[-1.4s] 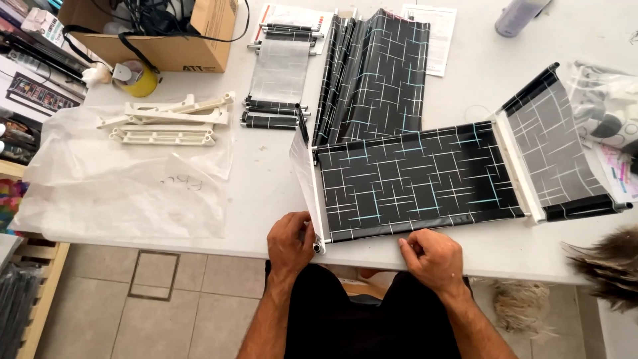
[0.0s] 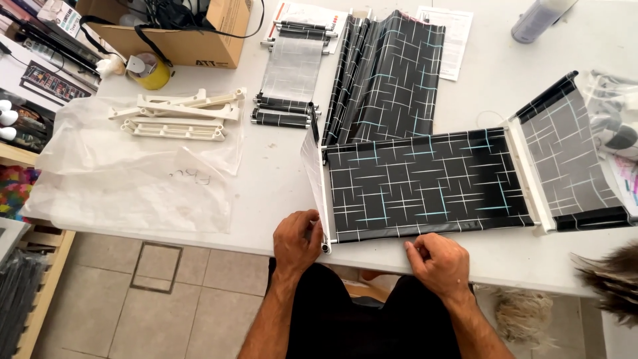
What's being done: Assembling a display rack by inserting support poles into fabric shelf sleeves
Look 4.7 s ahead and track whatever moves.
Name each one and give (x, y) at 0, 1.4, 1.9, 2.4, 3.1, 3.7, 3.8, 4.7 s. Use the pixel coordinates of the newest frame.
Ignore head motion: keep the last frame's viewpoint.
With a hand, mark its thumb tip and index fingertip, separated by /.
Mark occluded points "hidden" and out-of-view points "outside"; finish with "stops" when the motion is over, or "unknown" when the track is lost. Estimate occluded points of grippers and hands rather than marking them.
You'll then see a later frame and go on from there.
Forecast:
assembled black fabric shelf with white brackets and side panels: (429, 183) (509, 174) (533, 170) (546, 177) (537, 144) stops
black patterned fabric shelf sleeve with two poles: (401, 82) (401, 82) (401, 82) (401, 82) (401, 82) (396, 90) (392, 89) (400, 121)
left hand: (317, 221)/(318, 219) (401, 289)/(403, 273) (399, 286)/(394, 249) (463, 261)/(458, 231) (431, 238)/(431, 220) (377, 235)/(376, 228) (377, 235)/(375, 230) (346, 197)/(353, 177)
right hand: (410, 242)/(419, 254) (526, 245)/(531, 224) (608, 256)/(603, 225) unknown

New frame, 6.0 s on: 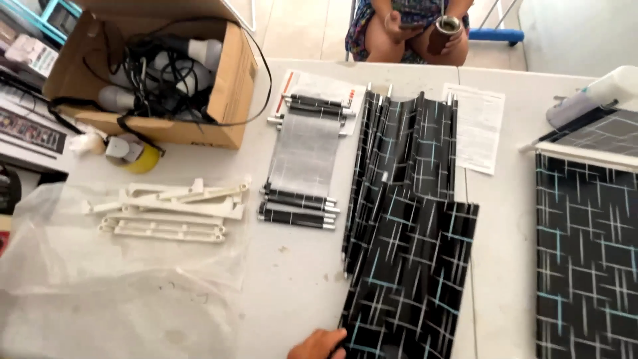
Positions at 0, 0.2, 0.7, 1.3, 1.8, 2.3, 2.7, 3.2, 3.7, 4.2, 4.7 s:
black patterned fabric shelf sleeve with two poles: (409, 279) (411, 307) outside (370, 354) outside outside outside (359, 319) outside outside (336, 345)
white plastic side bracket: (167, 203) (167, 203) (167, 203) (167, 203) (167, 203) (239, 238) outside (479, 279) (445, 291) (438, 287) (446, 274)
left hand: (340, 351)/(344, 330) (335, 350)/(337, 328) outside/(334, 333) (289, 295)/(301, 283) (212, 218)/(222, 212) (286, 270)/(291, 264) outside (306, 274)/(316, 258) (268, 289)/(272, 275) (223, 279)/(213, 260) (207, 275)/(221, 255)

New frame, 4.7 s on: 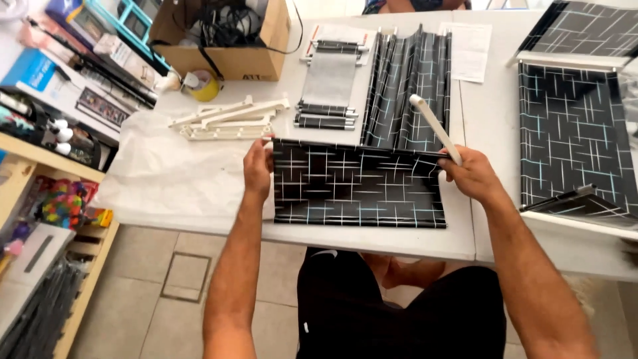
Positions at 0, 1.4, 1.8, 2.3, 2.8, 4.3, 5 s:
black patterned fabric shelf sleeve with two poles: (359, 185) (361, 188) (363, 186) (368, 185) (348, 185) (333, 192) (330, 192)
white plastic side bracket: (442, 138) (441, 202) (436, 206) (440, 205) (416, 219) (455, 193) (448, 187)
left hand: (263, 151)/(271, 140) (284, 234)/(275, 215) (286, 231)/(273, 218) (287, 225)/(288, 217) (261, 213)/(263, 207) (401, 159)/(402, 156) (407, 161)/(403, 158)
right hand: (440, 163)/(438, 164) (446, 236)/(449, 220) (441, 235)/(445, 214) (451, 230)/(449, 220) (427, 240)/(428, 231) (472, 189)/(457, 179) (457, 172)/(443, 161)

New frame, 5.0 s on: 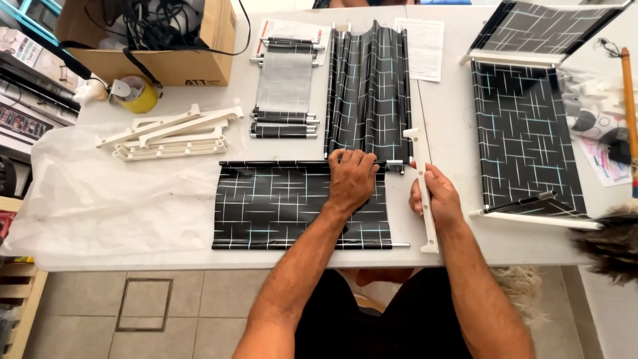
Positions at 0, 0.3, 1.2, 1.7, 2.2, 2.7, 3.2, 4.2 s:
white plastic side bracket: (424, 191) (425, 188) (423, 195) (417, 207) (427, 214) (421, 213) (420, 213) (408, 213)
right hand: (428, 172)/(414, 162) (429, 173)/(415, 164) (424, 178)/(418, 160) (413, 183)/(408, 157) (420, 193)/(413, 159) (416, 184)/(413, 157) (414, 184)/(411, 158) (400, 189)/(403, 158)

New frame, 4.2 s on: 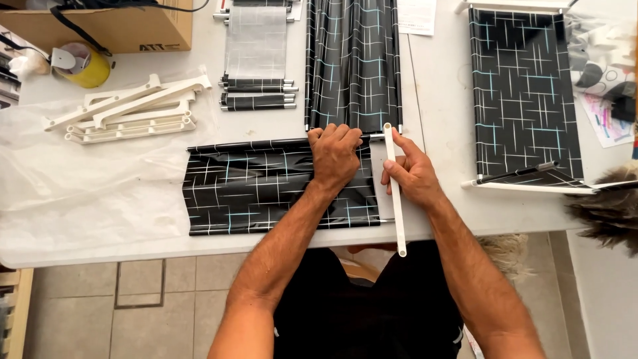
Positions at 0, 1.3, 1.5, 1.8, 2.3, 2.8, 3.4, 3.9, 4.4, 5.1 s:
black patterned fabric shelf sleeve with two poles: (281, 184) (288, 181) (288, 181) (287, 182) (290, 183) (286, 174) (273, 179) (286, 167) (308, 152) (327, 126)
white plastic side bracket: (395, 189) (398, 178) (398, 178) (402, 175) (406, 172) (413, 170) (409, 170) (417, 169) (437, 177) (351, 201)
left hand: (363, 136)/(358, 140) (386, 220)/(387, 223) (390, 221)/(387, 224) (399, 223)/(392, 221) (403, 221)/(397, 223) (410, 226)/(403, 225) (403, 226)/(396, 230) (410, 227)/(406, 229) (353, 229)/(345, 209) (293, 197)/(293, 192)
right hand: (387, 164)/(390, 129) (396, 207)/(411, 198) (396, 214)/(410, 199) (407, 203)/(415, 184) (409, 201)/(395, 183) (415, 200)/(399, 181) (408, 203)/(399, 183) (412, 204)/(404, 184) (427, 204)/(420, 182) (400, 178)/(417, 153)

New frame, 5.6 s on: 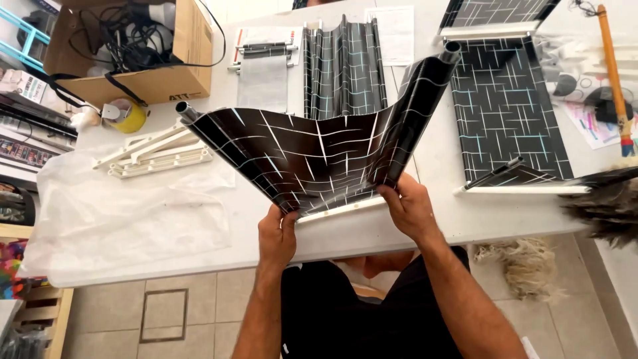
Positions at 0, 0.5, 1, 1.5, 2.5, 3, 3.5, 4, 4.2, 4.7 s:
black patterned fabric shelf sleeve with two poles: (324, 160) (358, 121) (334, 198) (338, 193) (338, 194) (336, 196) (332, 195) (296, 190) (291, 191) (296, 193)
white plastic side bracket: (344, 208) (307, 233) (238, 219) (236, 212) (239, 219) (245, 219) (238, 221) (195, 189) (200, 184) (202, 187)
white plastic side bracket: (171, 143) (171, 143) (171, 143) (171, 143) (180, 121) (386, 208) (450, 205) (450, 205) (443, 202) (414, 185)
left hand: (295, 211)/(295, 210) (267, 183)/(271, 175) (269, 162)/(256, 173) (224, 149)/(225, 146) (171, 116)/(173, 109) (373, 189)/(381, 178) (358, 150)/(356, 149) (337, 145)/(342, 149) (329, 150)/(333, 148) (354, 154)/(341, 152)
right hand: (374, 183)/(379, 192) (354, 218)/(360, 223) (343, 288)/(331, 270) (421, 210)/(425, 204) (418, 207)/(420, 207) (381, 216)/(371, 208) (454, 191)/(434, 186) (457, 188)/(435, 185) (446, 182)/(433, 184) (408, 163)/(411, 141)

